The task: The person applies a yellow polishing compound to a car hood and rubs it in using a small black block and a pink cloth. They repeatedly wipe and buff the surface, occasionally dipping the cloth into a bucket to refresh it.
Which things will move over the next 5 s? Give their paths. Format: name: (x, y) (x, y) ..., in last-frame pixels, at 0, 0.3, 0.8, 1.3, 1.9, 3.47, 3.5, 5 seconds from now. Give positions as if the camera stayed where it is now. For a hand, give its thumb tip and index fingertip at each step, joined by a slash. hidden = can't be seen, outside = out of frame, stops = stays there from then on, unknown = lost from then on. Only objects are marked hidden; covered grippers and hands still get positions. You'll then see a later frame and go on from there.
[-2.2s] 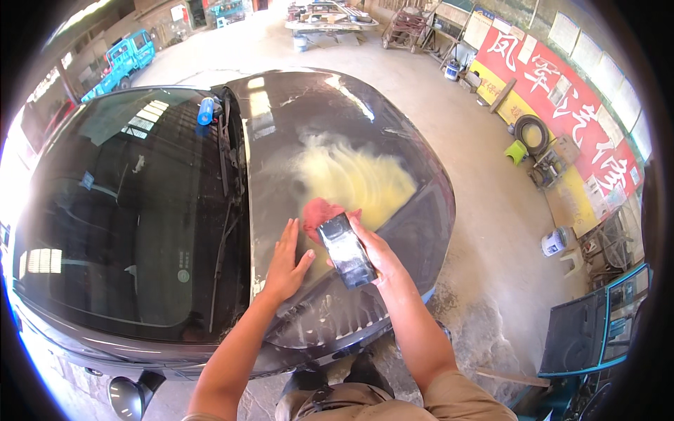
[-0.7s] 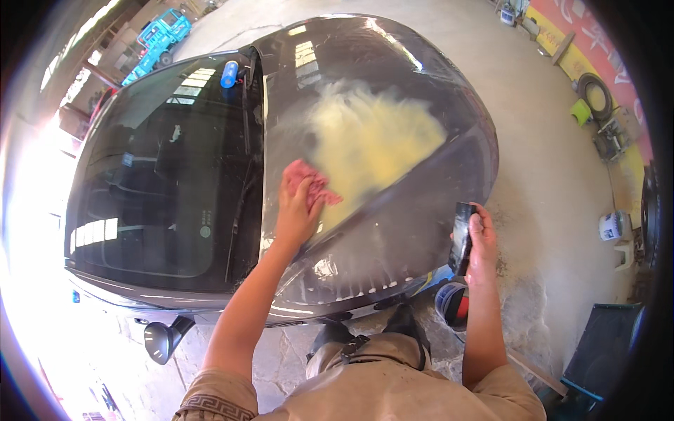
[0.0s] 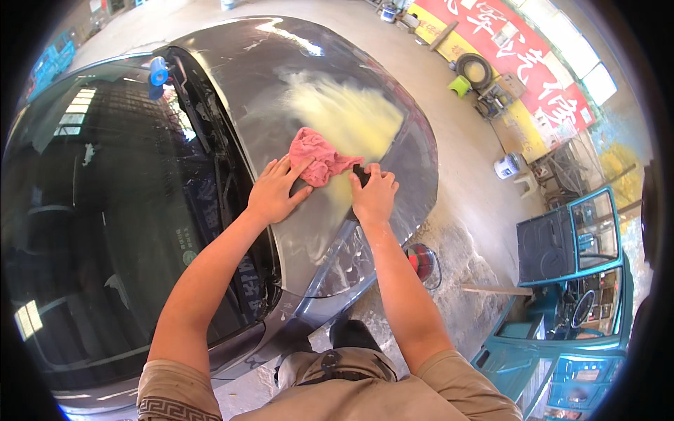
black sanding block: (360, 181) (342, 209) (350, 194) (352, 200) (357, 224) (366, 212) (365, 207) (371, 177)
right hand: (350, 179)/(367, 173) (336, 200)/(359, 188) (349, 182)/(372, 162) (352, 190)/(374, 168) (357, 203)/(378, 182) (365, 188)/(382, 167) (366, 185)/(383, 164) (372, 162)/(386, 139)

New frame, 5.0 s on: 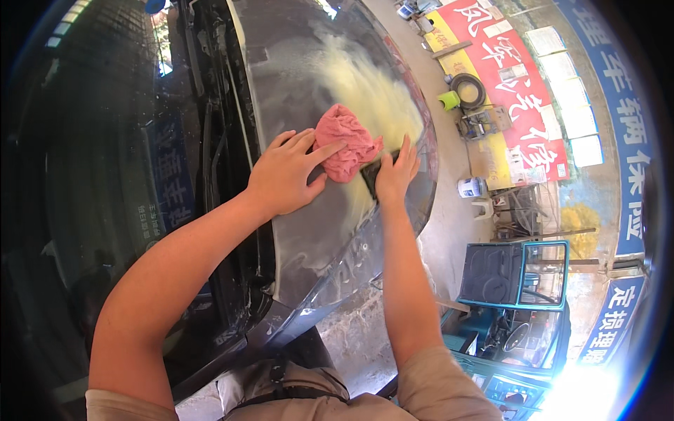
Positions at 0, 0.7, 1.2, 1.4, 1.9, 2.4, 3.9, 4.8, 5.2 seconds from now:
pink cloth: (344, 142) (337, 139) (344, 143) (330, 141) (328, 142) (324, 142) (339, 145) (332, 144) (309, 138)
black sanding block: (374, 175) (371, 174) (400, 150) (388, 159) (391, 169) (392, 168) (397, 148) (383, 180) (353, 139)
left hand: (318, 176)/(338, 141) (317, 176)/(337, 140) (318, 179)/(338, 143) (310, 178)/(329, 143) (308, 181)/(327, 144) (305, 179)/(323, 143) (313, 182)/(333, 145) (308, 179)/(327, 142) (283, 161)/(282, 112)
right hand: (381, 160)/(401, 141) (383, 159)/(413, 138) (402, 136)/(423, 120) (395, 144)/(417, 124) (400, 153)/(415, 132) (400, 150)/(414, 130) (405, 133)/(416, 115) (393, 161)/(409, 137) (366, 125)/(383, 101)

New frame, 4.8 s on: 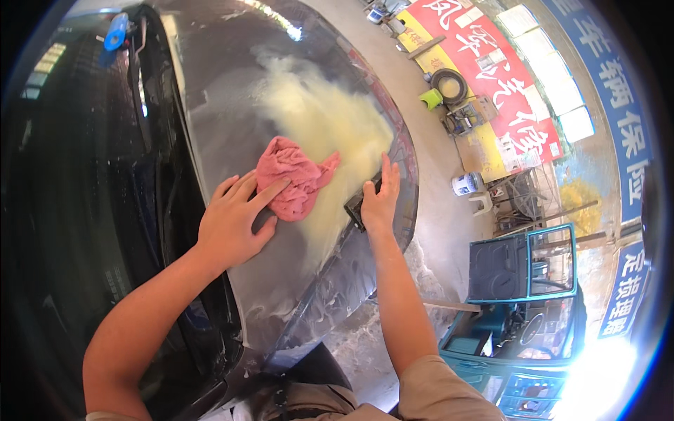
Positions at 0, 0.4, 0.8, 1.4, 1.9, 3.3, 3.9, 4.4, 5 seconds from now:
pink cloth: (292, 178) (267, 175) (303, 184) (375, 121) (351, 173) (307, 159) (306, 163) (386, 174) (381, 186)
black sanding block: (360, 203) (322, 165) (408, 202) (421, 277) (417, 261) (426, 235) (355, 197) (360, 212) (313, 248)
left hand: (270, 219)/(284, 177) (242, 205)/(233, 154) (311, 199)/(309, 176) (376, 127)/(376, 118) (347, 184)/(352, 170) (310, 172)/(307, 147) (316, 183)/(311, 160) (383, 177)/(371, 175) (392, 186)/(383, 195)
right hand: (369, 182)/(383, 153) (335, 147)/(350, 117) (410, 193)/(429, 174) (432, 271)/(424, 258) (428, 254)/(419, 249) (446, 219)/(431, 207) (344, 202)/(351, 187) (335, 207)/(343, 205) (300, 244)/(310, 235)

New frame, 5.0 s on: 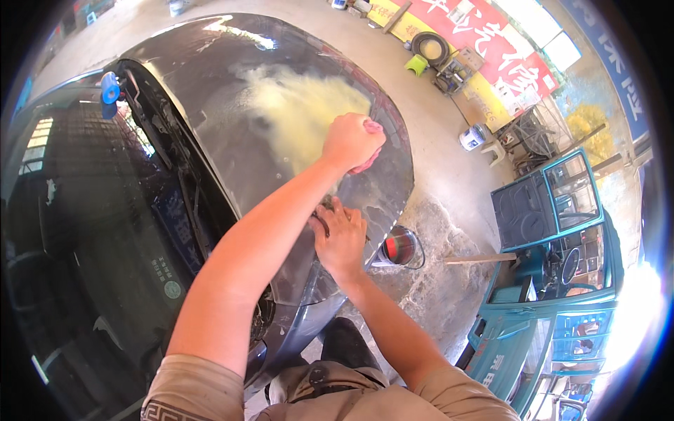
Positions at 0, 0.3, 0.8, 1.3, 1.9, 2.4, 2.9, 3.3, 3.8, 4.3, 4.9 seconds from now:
pink cloth: (369, 142) (303, 135) (287, 136) (281, 136) (271, 138) (275, 137) stops
black sanding block: (329, 210) (358, 157) (363, 160) (351, 166) (325, 202) (340, 190) (348, 190) (352, 189) (335, 214) (332, 230) (344, 202)
left hand: (377, 139)/(373, 149) (308, 151)/(300, 124) (271, 168)/(269, 134) (269, 168)/(267, 134) (266, 168)/(264, 133) (266, 168)/(265, 134) (264, 170)/(264, 136) (266, 171)/(266, 136) stops
right hand: (316, 209)/(323, 200) (345, 163)/(352, 159) (345, 166)/(353, 163) (337, 170)/(348, 163) (315, 201)/(325, 186) (326, 193)/(335, 175) (334, 188)/(345, 176) (340, 187)/(354, 175) (328, 208)/(338, 196) (323, 224)/(331, 213) (335, 201)/(343, 193)

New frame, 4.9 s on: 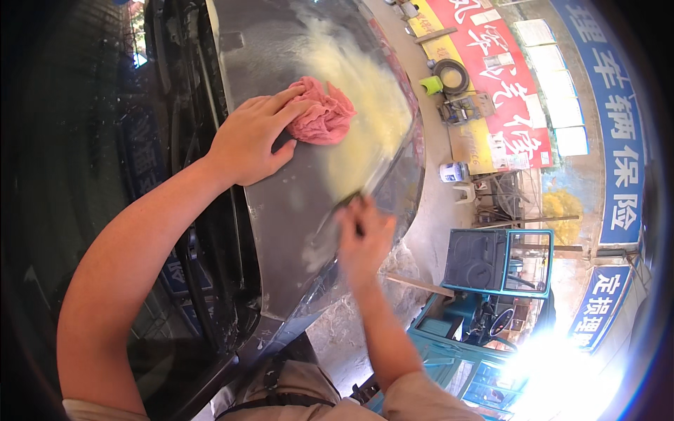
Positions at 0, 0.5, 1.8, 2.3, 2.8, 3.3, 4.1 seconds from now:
pink cloth: (321, 112) (323, 112) (321, 111) (398, 170) (400, 151) (299, 144) (305, 143)
black sanding block: (354, 210) (375, 184) (325, 222) (321, 220) (332, 201) (341, 199) (333, 218)
left hand: (291, 142)/(312, 102) (292, 141)/(315, 102) (324, 136)/(324, 94) (414, 161)/(403, 153) (419, 148)/(405, 140) (289, 166)/(307, 122) (293, 161)/(315, 125)
right hand: (344, 206)/(356, 200) (367, 179)/(379, 174) (317, 221)/(328, 211) (310, 224)/(322, 210) (330, 202)/(338, 195) (335, 197)/(348, 191) (326, 210)/(338, 208)

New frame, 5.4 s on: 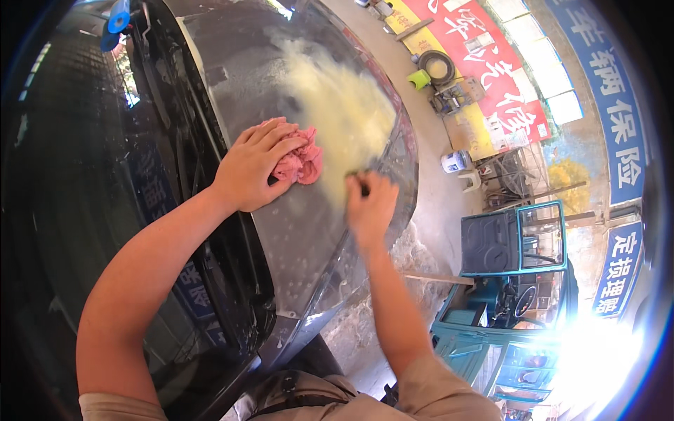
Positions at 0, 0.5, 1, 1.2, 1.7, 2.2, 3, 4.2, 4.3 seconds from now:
pink cloth: (299, 156) (295, 156) (298, 155) (289, 157) (287, 157) (281, 162) (368, 127) (285, 134) (281, 134)
black sanding block: (360, 184) (352, 178) (354, 190) (322, 233) (331, 211) (351, 184) (394, 115) (370, 147) (362, 161)
left hand: (288, 174)/(303, 140) (285, 173)/(300, 139) (285, 174)/(301, 140) (279, 175)/(294, 140) (278, 176)/(292, 140) (269, 185)/(283, 146) (365, 135)/(361, 128) (275, 159)/(281, 119) (271, 160)/(278, 121)
right hand: (346, 185)/(356, 182) (341, 179)/(352, 177) (342, 191)/(350, 187) (320, 227)/(330, 220) (327, 207)/(339, 202) (348, 173)/(357, 172) (383, 117)/(385, 116) (361, 146)/(368, 143) (353, 159)/(361, 153)

